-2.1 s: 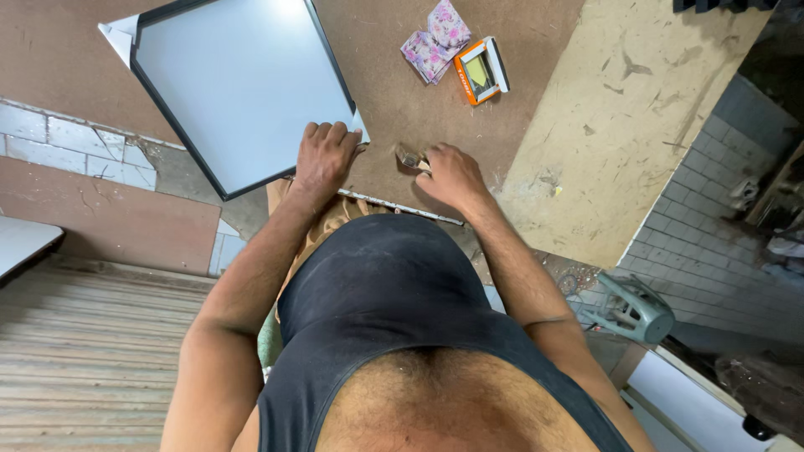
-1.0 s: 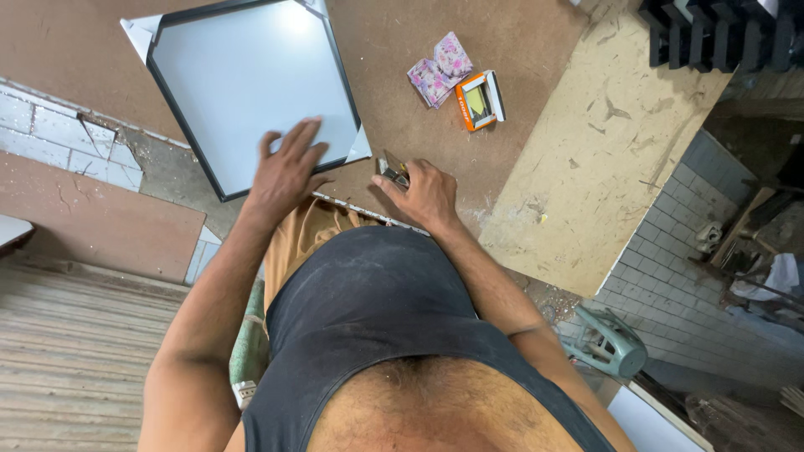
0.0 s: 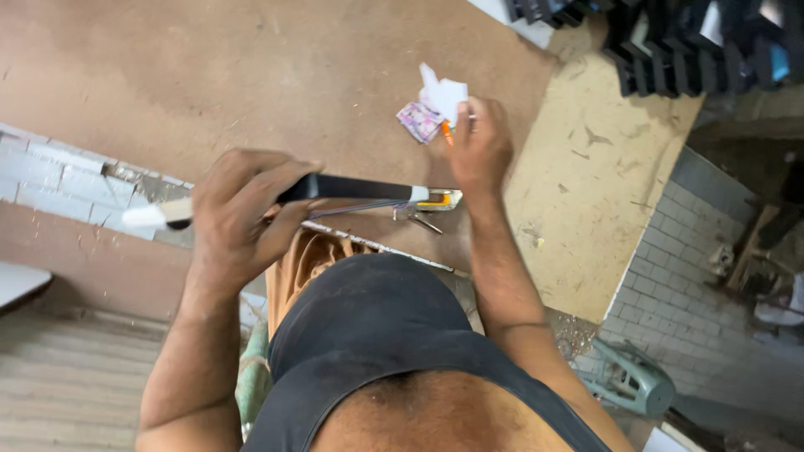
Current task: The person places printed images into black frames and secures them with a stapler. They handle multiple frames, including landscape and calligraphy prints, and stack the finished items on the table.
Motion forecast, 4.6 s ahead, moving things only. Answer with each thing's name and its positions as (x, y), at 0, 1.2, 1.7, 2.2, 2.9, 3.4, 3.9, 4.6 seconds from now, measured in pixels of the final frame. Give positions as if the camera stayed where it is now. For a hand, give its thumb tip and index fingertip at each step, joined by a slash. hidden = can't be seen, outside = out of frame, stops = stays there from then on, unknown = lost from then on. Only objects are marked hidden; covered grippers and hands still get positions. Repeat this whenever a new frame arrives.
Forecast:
black-framed sunset tree print: (295, 201) (291, 238) (299, 201) (263, 142) (271, 145) (276, 145) (323, 94) (288, 11)
metal staple gun with yellow trim: (430, 203) (430, 203) (430, 203) (404, 210) (382, 206) (392, 211) (490, 187) (490, 187)
white and floral paper corner protector: (445, 97) (361, 232) (350, 187) (351, 190) (364, 191) (366, 192) (429, 8) outside
left hand: (309, 200)/(307, 166) (344, 258)/(331, 231) (346, 210)/(342, 175) (352, 199)/(351, 190) (365, 209)/(356, 198) (348, 220)/(346, 187) (242, 129)/(236, 113) (209, 36)/(190, 17)
right hand: (460, 109)/(462, 107) (371, 229)/(367, 216) (406, 170)/(415, 175) (409, 231)/(417, 210) (373, 217)/(393, 220) (380, 219)/(406, 220) (429, 162)/(427, 149) (436, 85)/(419, 71)

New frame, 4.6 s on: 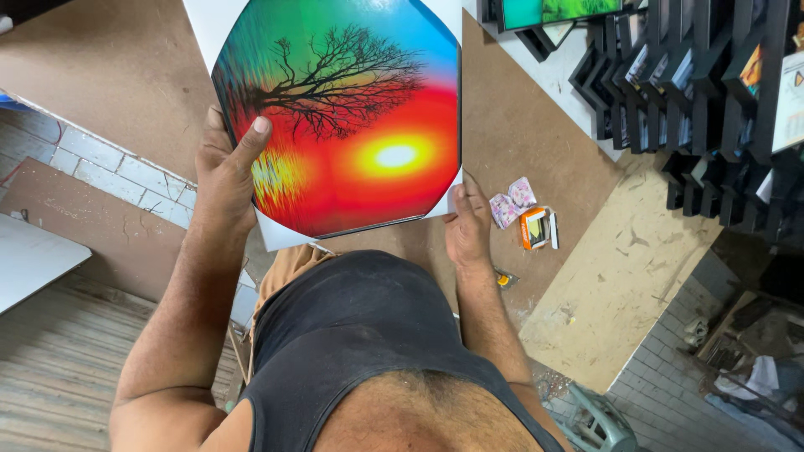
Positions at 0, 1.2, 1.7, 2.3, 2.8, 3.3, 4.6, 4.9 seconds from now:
black-framed sunset tree print: (342, 110) outside outside stops
black-framed waterfall print: (559, 10) (559, 10) outside (466, 50) (444, 233) (478, 268) (401, 243) (405, 245)
white and floral paper corner protector: (446, 15) hidden outside outside hidden hidden hidden hidden
white and floral paper corner protector: hidden hidden hidden hidden hidden (475, 173) (439, 223) (436, 234)
left hand: (263, 123)/(250, 98) outside (235, 132)/(189, 94) (266, 127)/(277, 87) (311, 185)/(296, 144) (354, 232)/(362, 207) (430, 240)/(437, 193) (429, 241)/(423, 227)
right hand: (464, 188)/(450, 164) (372, 42)/(383, 45) outside/(499, 7) (453, 185)/(439, 175) (452, 197)/(473, 181) (455, 196)/(472, 187) (452, 237)/(469, 230) (448, 248)/(460, 242)

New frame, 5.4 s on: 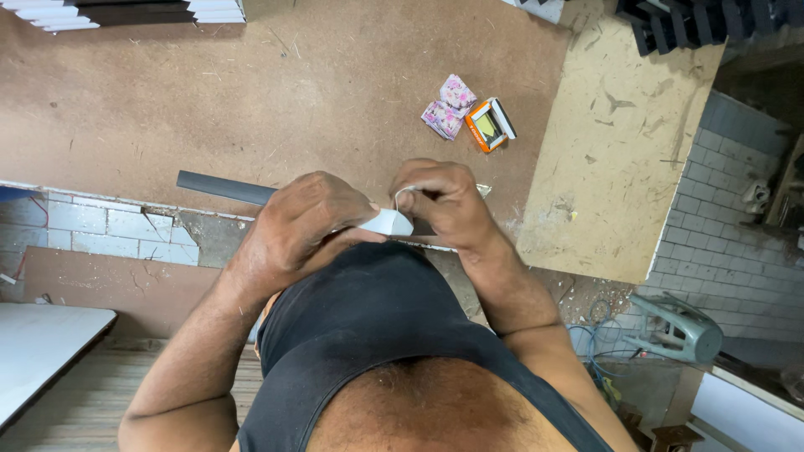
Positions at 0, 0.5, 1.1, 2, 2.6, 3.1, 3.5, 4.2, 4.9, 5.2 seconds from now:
black-framed waterfall print: (308, 205) (301, 186) (252, 150) (254, 156) (259, 150) (249, 229) (262, 209) (265, 217) (298, 229) (249, 168)
metal staple gun with yellow trim: (481, 191) (481, 191) (431, 208) (378, 196) (429, 201) stops
white and floral paper corner protector: (389, 221) (382, 189) (354, 183) (362, 179) (362, 182) (372, 181) hidden hidden hidden (309, 83)
white and floral paper corner protector: hidden hidden hidden hidden hidden (446, 114) (376, 157) (330, 191) (348, 228) (349, 191)
left hand: (377, 241)/(368, 209) (366, 211)/(371, 174) (358, 198)/(351, 189) (366, 203)/(357, 191) (240, 237)/(241, 236) (251, 224)/(241, 211) (332, 210)/(300, 163) (328, 221)/(310, 195) (337, 241)/(341, 206) (348, 213)/(339, 194)
right hand: (394, 204)/(390, 201) (413, 169)/(422, 174) (428, 228)/(439, 209) (374, 206)/(394, 209) (432, 148)/(452, 135) (449, 115)/(453, 112) (410, 180)/(416, 162) (368, 202)/(369, 186) (351, 192)/(361, 208) (418, 212)/(431, 185)

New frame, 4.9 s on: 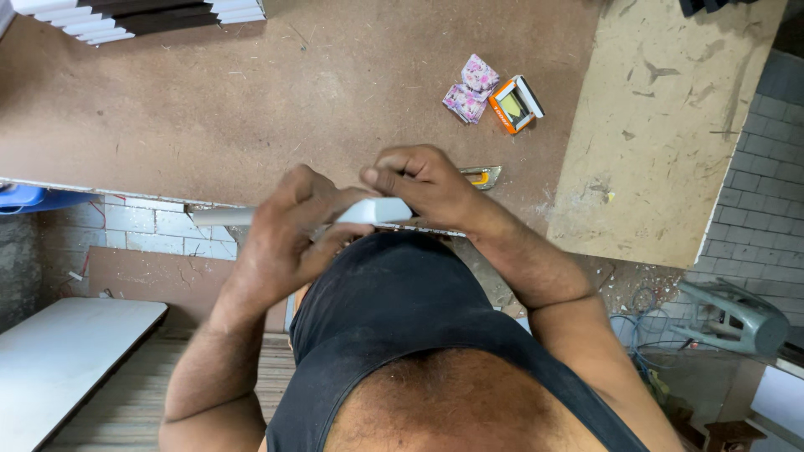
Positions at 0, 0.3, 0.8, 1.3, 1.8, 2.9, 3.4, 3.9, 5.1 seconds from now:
black-framed waterfall print: (327, 213) (275, 155) (271, 147) (273, 145) (284, 129) (303, 162) (308, 167) (340, 188) (276, 142)
metal staple gun with yellow trim: (477, 180) (450, 180) (431, 182) (403, 175) (448, 170) (424, 194) (424, 194) hidden (430, 193)
white and floral paper corner protector: hidden (331, 64) (317, 62) (317, 48) (317, 35) hidden hidden hidden (179, 116)
white and floral paper corner protector: (376, 211) (374, 174) (380, 164) (383, 161) (387, 158) (440, 159) hidden hidden (308, 51)
white and floral paper corner protector: hidden hidden hidden hidden hidden (458, 92) (370, 147) (390, 183) (377, 170)
left hand: (366, 224)/(370, 188) (373, 197)/(364, 178) (383, 185)/(378, 171) (387, 183)/(378, 171) (326, 218)/(305, 205) (367, 153)/(338, 115) (370, 164)/(318, 136) (379, 202)/(363, 182) (381, 185)/(373, 175)
right hand: (377, 174)/(387, 191) (441, 195)/(454, 167) (421, 195)/(445, 191) (395, 186)/(416, 185) (437, 172)/(460, 166) (492, 129)/(496, 111) (407, 155)/(413, 132) (401, 201)/(407, 163) (436, 220)/(444, 202)

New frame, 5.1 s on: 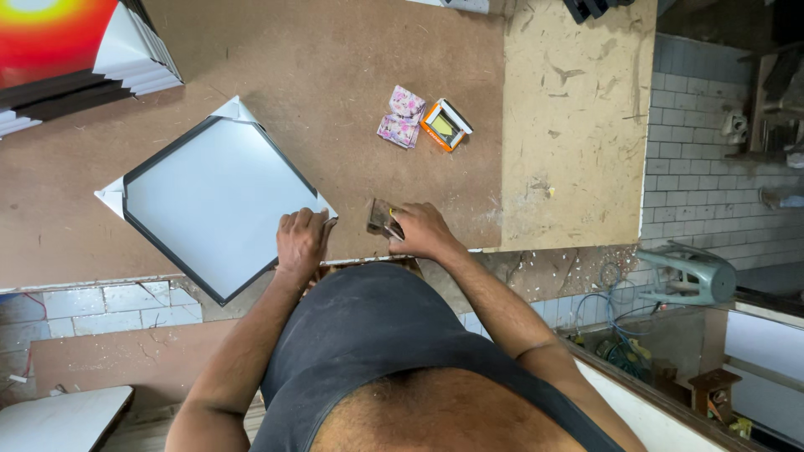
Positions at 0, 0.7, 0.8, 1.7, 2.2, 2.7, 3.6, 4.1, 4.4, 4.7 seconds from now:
black-framed waterfall print: (220, 201) (219, 203) (218, 201) (223, 201) (242, 187) (273, 223) (240, 228) (236, 236) (273, 234) (272, 252)
metal staple gun with yellow trim: (384, 220) (375, 221) (374, 221) (348, 216) (398, 209) (391, 211) stops
white and floral paper corner protector: (113, 196) (117, 197) (117, 192) (123, 190) (139, 179) (131, 199) (97, 274) (98, 279) (129, 269) (145, 273)
white and floral paper corner protector: (235, 110) (240, 110) (240, 108) (254, 112) (258, 98) (277, 176) hidden hidden hidden hidden
white and floral paper corner protector: (327, 208) (332, 209) (332, 208) (335, 207) (342, 200) (368, 155) (360, 210) (363, 210) (395, 217) (359, 196)
white and floral paper corner protector: hidden hidden hidden hidden hidden (411, 111) (386, 142) (294, 208) (308, 209) (329, 238)
left hand: (333, 222)/(324, 214) (338, 227)/(328, 216) (338, 226)/(328, 215) (342, 223)/(332, 215) (263, 276)/(252, 271) (244, 286)/(226, 282) (300, 214)/(271, 179) (297, 222)/(239, 205) (314, 234)/(291, 218) (325, 256)/(305, 234)
right hand: (395, 245)/(400, 225) (376, 231)/(397, 224) (374, 231)/(398, 224) (346, 225)/(365, 221) (393, 185)/(414, 178) (414, 119)/(415, 115) (409, 185)/(417, 158) (333, 208)/(334, 192) (348, 219)/(350, 202) (335, 232)/(334, 218)

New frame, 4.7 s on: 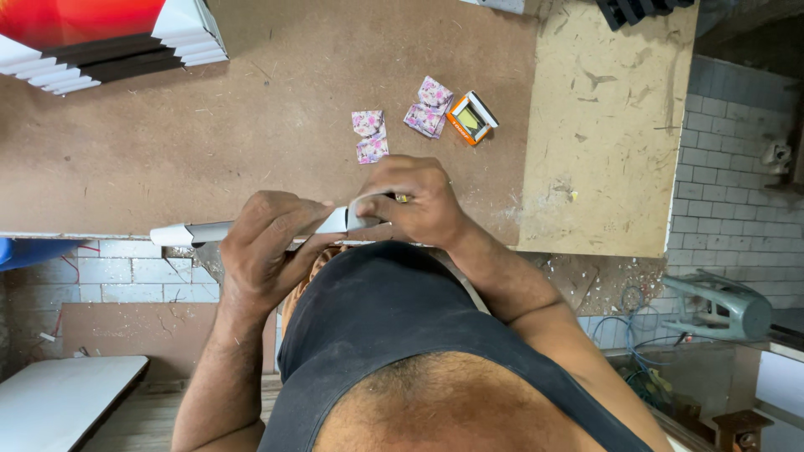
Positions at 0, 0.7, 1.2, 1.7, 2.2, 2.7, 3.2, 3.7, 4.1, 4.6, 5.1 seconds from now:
black-framed waterfall print: (289, 226) (228, 210) (214, 192) (204, 195) (207, 204) (197, 202) (61, 24) outside outside outside outside
metal staple gun with yellow trim: (402, 198) (378, 208) (389, 215) (370, 203) (364, 206) (407, 189) (485, 186) (485, 186) (485, 186) (485, 186) hidden
white and floral paper corner protector: (171, 235) (130, 284) (225, 278) (210, 276) (215, 286) (173, 296) outside outside outside outside outside
white and floral paper corner protector: hidden hidden (121, 192) (113, 191) (118, 201) (87, 197) outside outside (8, 0) (118, 29) outside
white and floral paper corner protector: (339, 169) (318, 136) (226, 108) (230, 114) (234, 120) (210, 111) (251, 144) (233, 61) outside (320, 13) outside
white and floral paper corner protector: (344, 217) (292, 193) (329, 199) (337, 196) (340, 198) (334, 202) outside outside hidden hidden hidden
left hand: (339, 235)/(322, 211) (297, 214)/(276, 193) (337, 210)/(327, 206) (344, 213)/(335, 202) (348, 213)/(338, 203) (273, 255)/(272, 255) (134, 164)/(132, 150) (99, 82)/(102, 70) (165, 117)/(69, 48) (156, 118)/(76, 70) (300, 217)/(230, 84)
right hand: (351, 213)/(350, 199) (372, 201)/(382, 187) (401, 228)/(404, 207) (366, 213)/(388, 208) (355, 213)/(374, 210) (394, 190)/(411, 182) (371, 130)/(347, 107) (345, 63)/(332, 70) (303, 88)/(329, 52) (312, 77)/(333, 67) outside

